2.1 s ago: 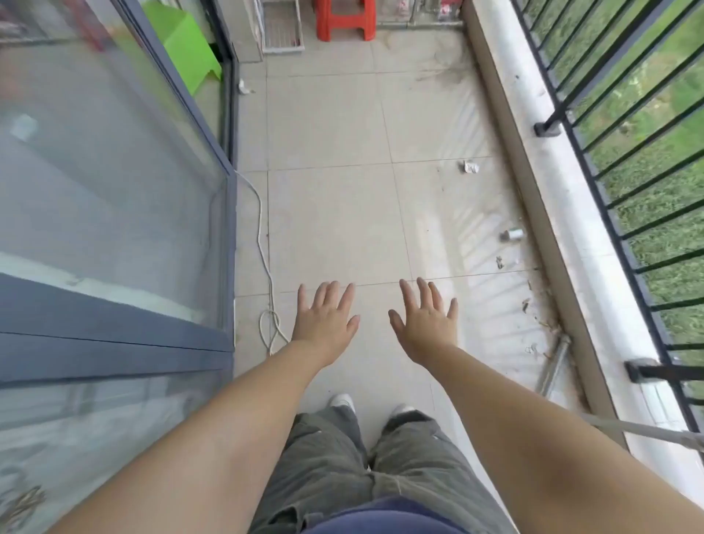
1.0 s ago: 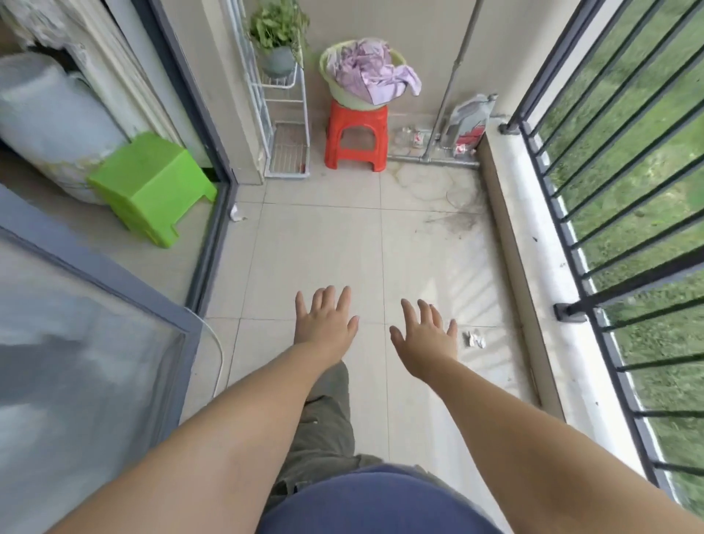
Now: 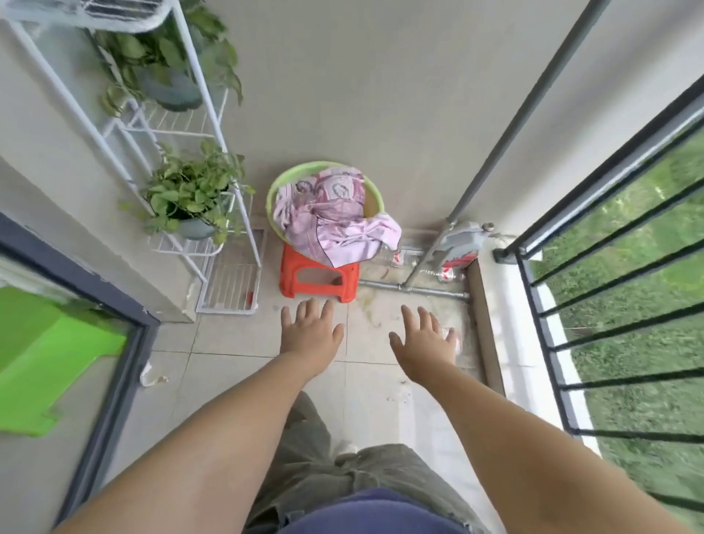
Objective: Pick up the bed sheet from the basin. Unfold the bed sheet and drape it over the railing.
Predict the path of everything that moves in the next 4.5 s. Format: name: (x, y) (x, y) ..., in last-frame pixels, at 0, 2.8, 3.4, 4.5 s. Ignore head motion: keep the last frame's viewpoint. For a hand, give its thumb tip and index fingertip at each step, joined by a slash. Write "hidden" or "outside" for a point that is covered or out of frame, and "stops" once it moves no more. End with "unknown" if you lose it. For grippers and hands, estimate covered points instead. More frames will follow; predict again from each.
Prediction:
pink patterned bed sheet: (331, 216) (521, 171) hidden hidden
left hand: (338, 319)/(329, 296) outside/(501, 21) unknown

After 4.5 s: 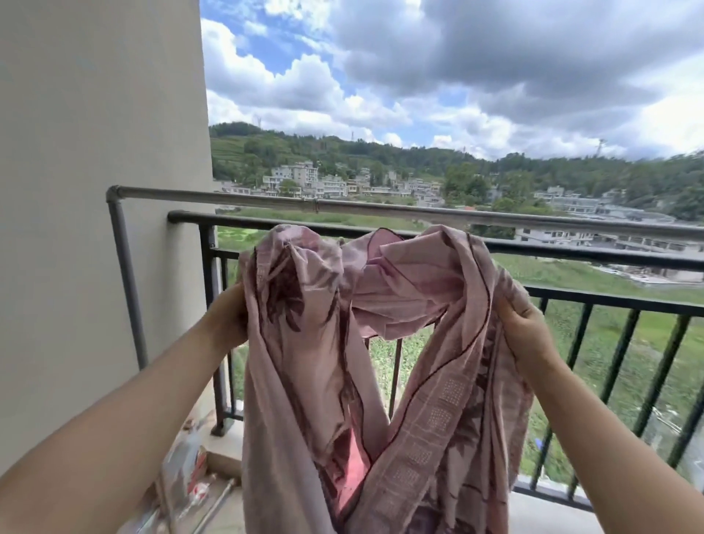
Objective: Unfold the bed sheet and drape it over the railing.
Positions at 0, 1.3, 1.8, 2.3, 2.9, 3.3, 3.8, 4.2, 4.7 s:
pink patterned bed sheet: (380, 369) hidden (338, 264) (333, 298) (358, 259) (383, 280) (367, 282) (278, 256) (261, 262)

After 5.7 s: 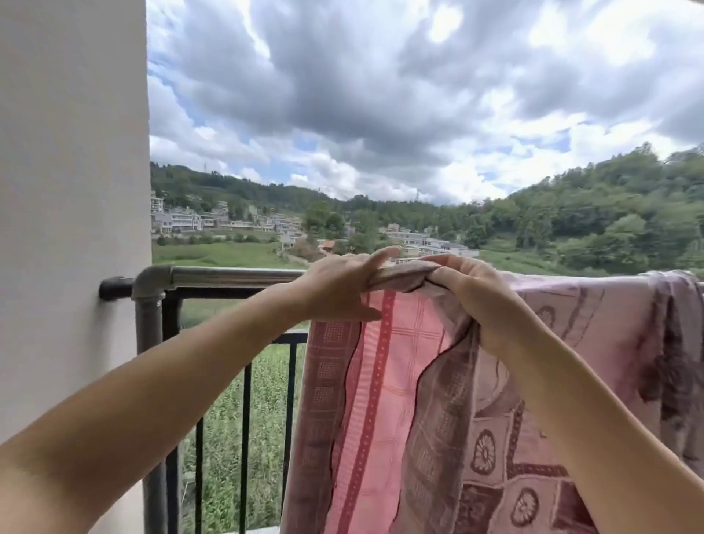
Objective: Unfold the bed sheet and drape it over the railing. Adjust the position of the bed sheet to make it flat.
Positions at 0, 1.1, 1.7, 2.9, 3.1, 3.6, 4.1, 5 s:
pink patterned bed sheet: (495, 402) (385, 387) (365, 372) (382, 455) (402, 420) (402, 420) (438, 372) (400, 405)
left hand: (381, 307)/(397, 244) (220, 230)/(226, 224) (234, 234)/(232, 235) (111, 287)/(108, 264) (353, 275)/(355, 245) outside outside/(676, 304) outside
right hand: (417, 269)/(407, 268) (260, 245)/(264, 245) (244, 240)/(240, 256) (282, 438)/(261, 403) (394, 409)/(375, 379) outside outside (675, 260)/(667, 264)

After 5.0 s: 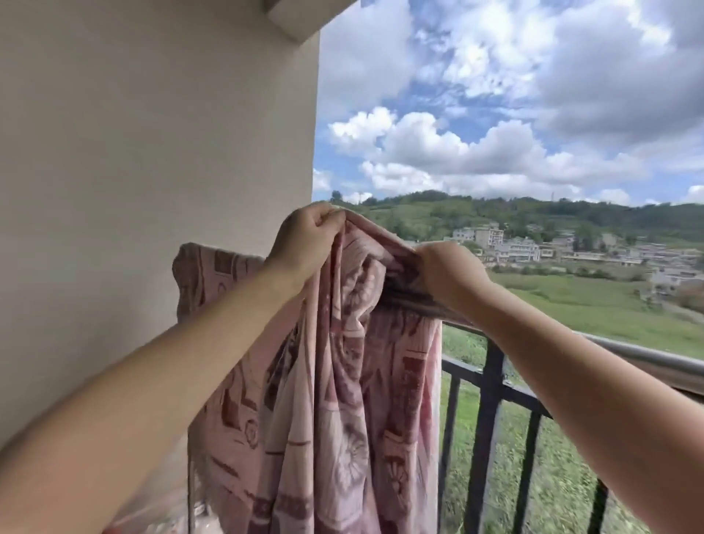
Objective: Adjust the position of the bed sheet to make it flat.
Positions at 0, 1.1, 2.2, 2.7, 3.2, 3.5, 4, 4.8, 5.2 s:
pink patterned bed sheet: (319, 374) (317, 325) (298, 351) (330, 395) (407, 434) (433, 480) outside outside outside
left hand: (342, 209)/(348, 228) (257, 222)/(264, 226) (262, 227)/(264, 237) (379, 280)/(389, 259) outside unknown
right hand: (432, 263)/(424, 269) (331, 221)/(328, 226) (337, 229)/(331, 243) (449, 275)/(426, 253) outside unknown

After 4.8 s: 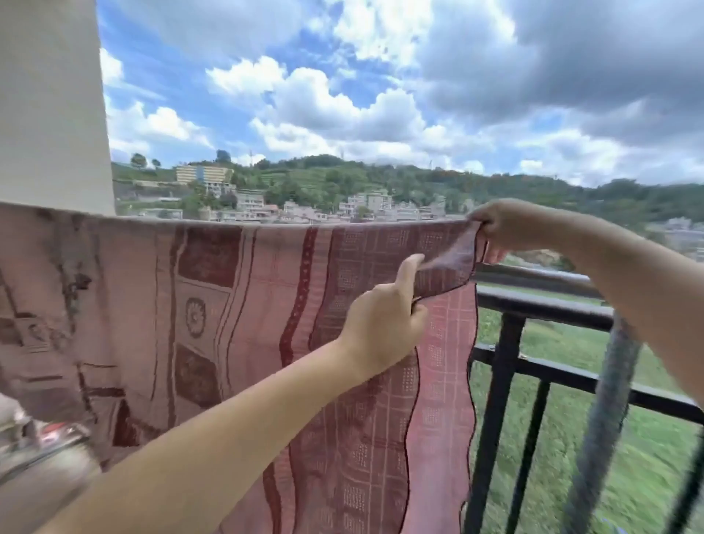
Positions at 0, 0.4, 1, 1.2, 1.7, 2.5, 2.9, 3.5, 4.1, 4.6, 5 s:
pink patterned bed sheet: (242, 358) (354, 367) (354, 381) (315, 371) (215, 340) (67, 297) (31, 268) outside outside outside outside
left hand: (418, 292)/(422, 243) (612, 331)/(624, 279) (649, 424)/(675, 357) (460, 304)/(475, 258) (290, 253)/(290, 234) outside outside outside outside outside outside
right hand: (480, 232)/(464, 240) (624, 251)/(597, 254) (665, 287)/(650, 287) (668, 286)/(667, 282) (332, 247)/(351, 249) (81, 223)/(97, 215) (13, 205)/(41, 211) outside outside outside outside

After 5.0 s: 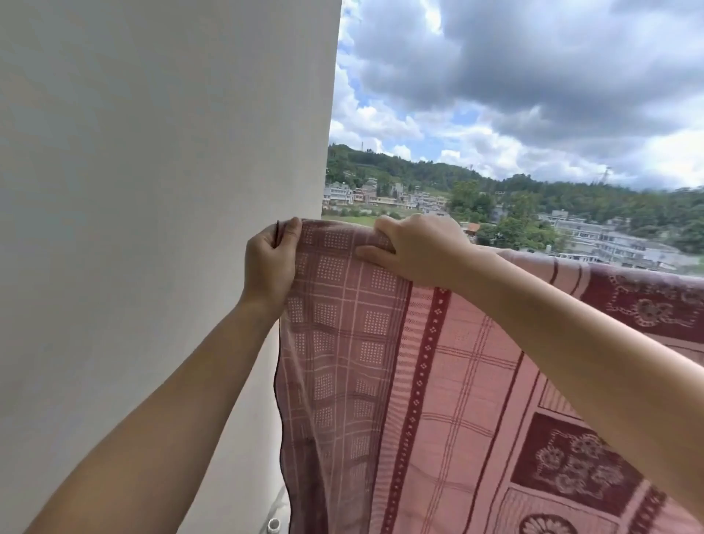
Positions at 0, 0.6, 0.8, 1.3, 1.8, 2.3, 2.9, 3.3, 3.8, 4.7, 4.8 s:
pink patterned bed sheet: (489, 385) (483, 454) (475, 464) (478, 461) (464, 430) (492, 427) (685, 494) (592, 416) stops
left hand: (299, 215)/(313, 230) (312, 460)/(324, 468) (275, 461)/(275, 502) (315, 355)/(317, 366) (312, 394)/(315, 392) (292, 195)/(290, 218) (631, 320)/(610, 274) outside outside unknown
right hand: (355, 251)/(386, 237) (374, 259)/(396, 239) (365, 273)/(385, 236) (390, 282)/(381, 226) (398, 271)/(383, 221) (396, 246)/(387, 220) (681, 377)/(656, 326) outside unknown

